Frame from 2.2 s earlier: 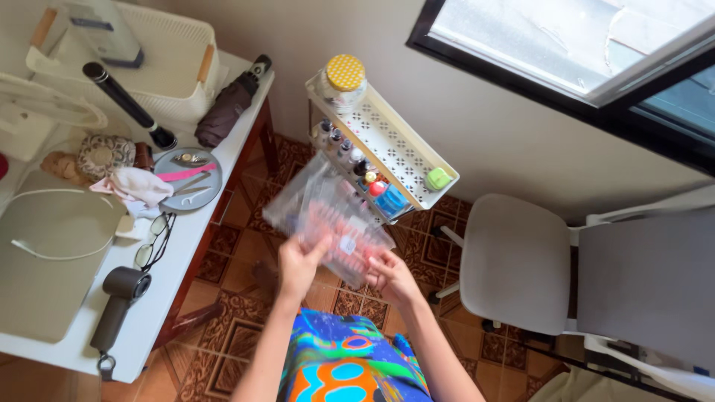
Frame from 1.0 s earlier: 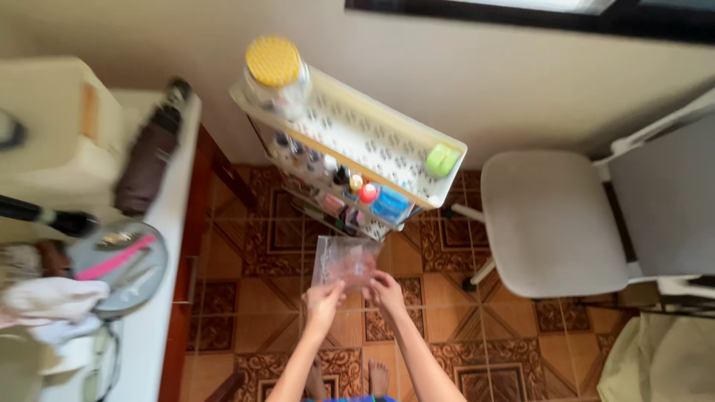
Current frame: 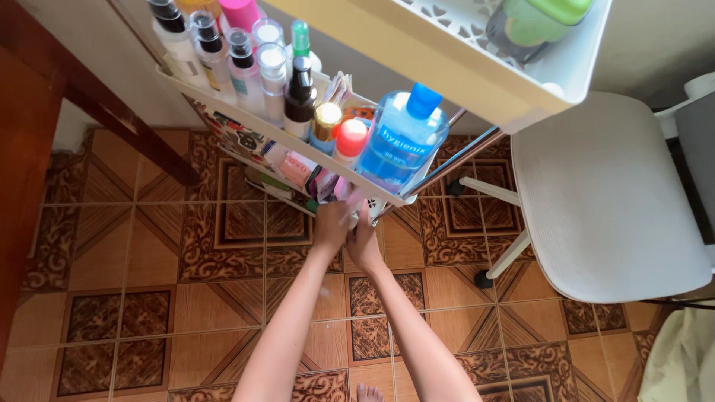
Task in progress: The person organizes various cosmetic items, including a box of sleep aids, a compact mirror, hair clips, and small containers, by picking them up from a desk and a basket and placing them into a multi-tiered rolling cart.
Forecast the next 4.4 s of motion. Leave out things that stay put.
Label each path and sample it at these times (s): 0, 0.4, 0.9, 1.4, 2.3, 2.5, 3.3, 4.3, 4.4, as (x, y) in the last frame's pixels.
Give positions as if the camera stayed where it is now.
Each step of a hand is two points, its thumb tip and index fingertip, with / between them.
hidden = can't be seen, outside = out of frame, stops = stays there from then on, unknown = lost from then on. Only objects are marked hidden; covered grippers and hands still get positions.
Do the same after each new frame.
left hand: (348, 210)/(347, 212) (352, 193)/(351, 191) (347, 192)/(343, 186) (287, 262)/(281, 256) unknown
right hand: (353, 230)/(365, 199) (346, 226)/(360, 195) (345, 234)/(365, 203) (335, 256)/(333, 252) outside unknown

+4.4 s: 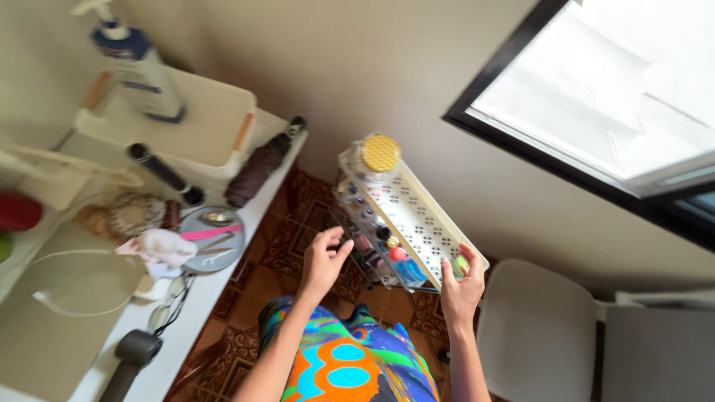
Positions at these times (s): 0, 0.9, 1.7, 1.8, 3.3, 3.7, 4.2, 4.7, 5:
white multi-tiered rolling cart: (404, 221) (407, 206) (408, 199) (408, 200) (358, 156) (357, 140) (353, 126) (356, 127) (360, 136)
left hand: (350, 243)/(341, 230) (389, 212)/(361, 186) (390, 206)/(367, 176) (390, 205)/(368, 175) (333, 156)/(315, 124) (333, 142)/(310, 112) (336, 141)/(309, 119) (344, 140)/(310, 121) (346, 146)/(313, 131)
right hand: (444, 258)/(460, 243) (472, 254)/(479, 251) (475, 255)/(478, 249) (475, 255)/(478, 248) (412, 201)/(422, 197) (413, 176)/(420, 171) (420, 158)/(424, 152) (430, 151)/(432, 144) (435, 156)/(436, 149)

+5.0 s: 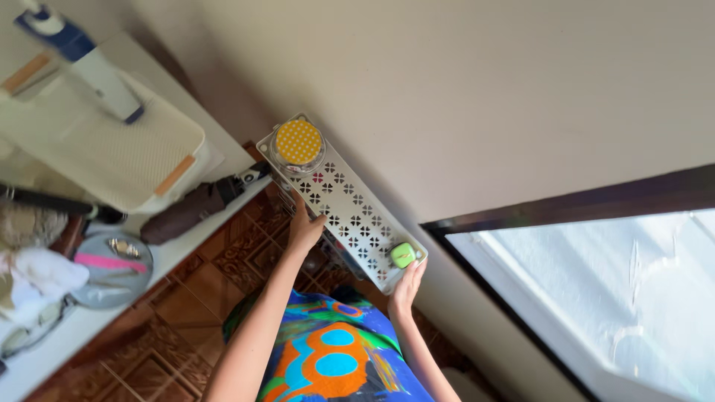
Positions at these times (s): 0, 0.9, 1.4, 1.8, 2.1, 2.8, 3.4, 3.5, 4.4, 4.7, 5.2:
white multi-tiered rolling cart: (343, 207) (379, 219) (385, 214) (382, 203) (378, 182) (344, 130) (295, 98) (284, 93) (259, 71) (258, 70) (254, 81)
left hand: (323, 216)/(292, 186) (373, 249)/(361, 243) (363, 241)/(368, 242) (363, 236)/(370, 237) (358, 223)/(367, 224) (336, 191)/(325, 184) (313, 172)/(312, 169) (308, 172)/(301, 167) (289, 161)/(283, 154) (291, 164)/(287, 158) (296, 165)/(291, 161)
right hand: (416, 262)/(422, 249) (412, 208)/(402, 207) (411, 205)/(398, 196) (409, 199)/(397, 189) (401, 179)/(387, 173) (375, 145)/(362, 140) (347, 126)/(339, 121) (341, 123)/(333, 119) (323, 117)/(317, 112) stops

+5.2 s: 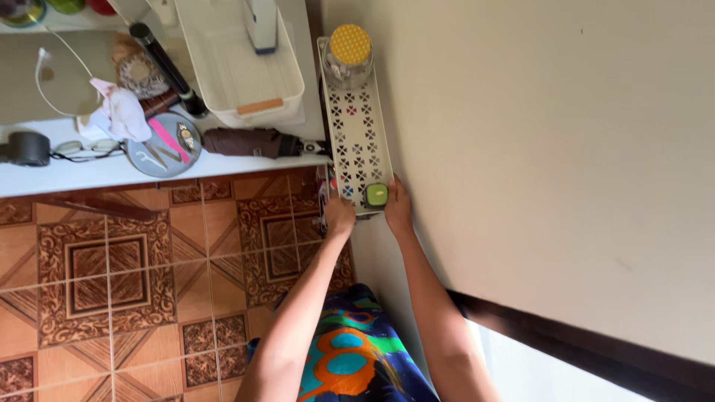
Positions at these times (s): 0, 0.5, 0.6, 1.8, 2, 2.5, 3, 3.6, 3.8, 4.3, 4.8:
white multi-tiered rolling cart: (355, 134) (357, 123) (355, 120) (357, 104) (356, 107) (361, 102) stops
left hand: (344, 198)/(343, 192) (341, 184)/(343, 175) (341, 182)/(341, 172) (338, 165)/(341, 165) (346, 163)/(335, 163) (321, 160)/(322, 156) (253, 175)/(252, 159) (192, 136)/(189, 119) (148, 106)/(144, 86) (16, 41)/(12, 27) outside
right hand: (392, 182)/(391, 173) (391, 171)/(390, 162) (390, 166)/(390, 157) (387, 157)/(387, 149) (386, 158)/(388, 150) (391, 153)/(397, 144) (329, 156)/(340, 138) (269, 116)/(278, 94) (244, 90)/(252, 67) (64, 4)/outside outside

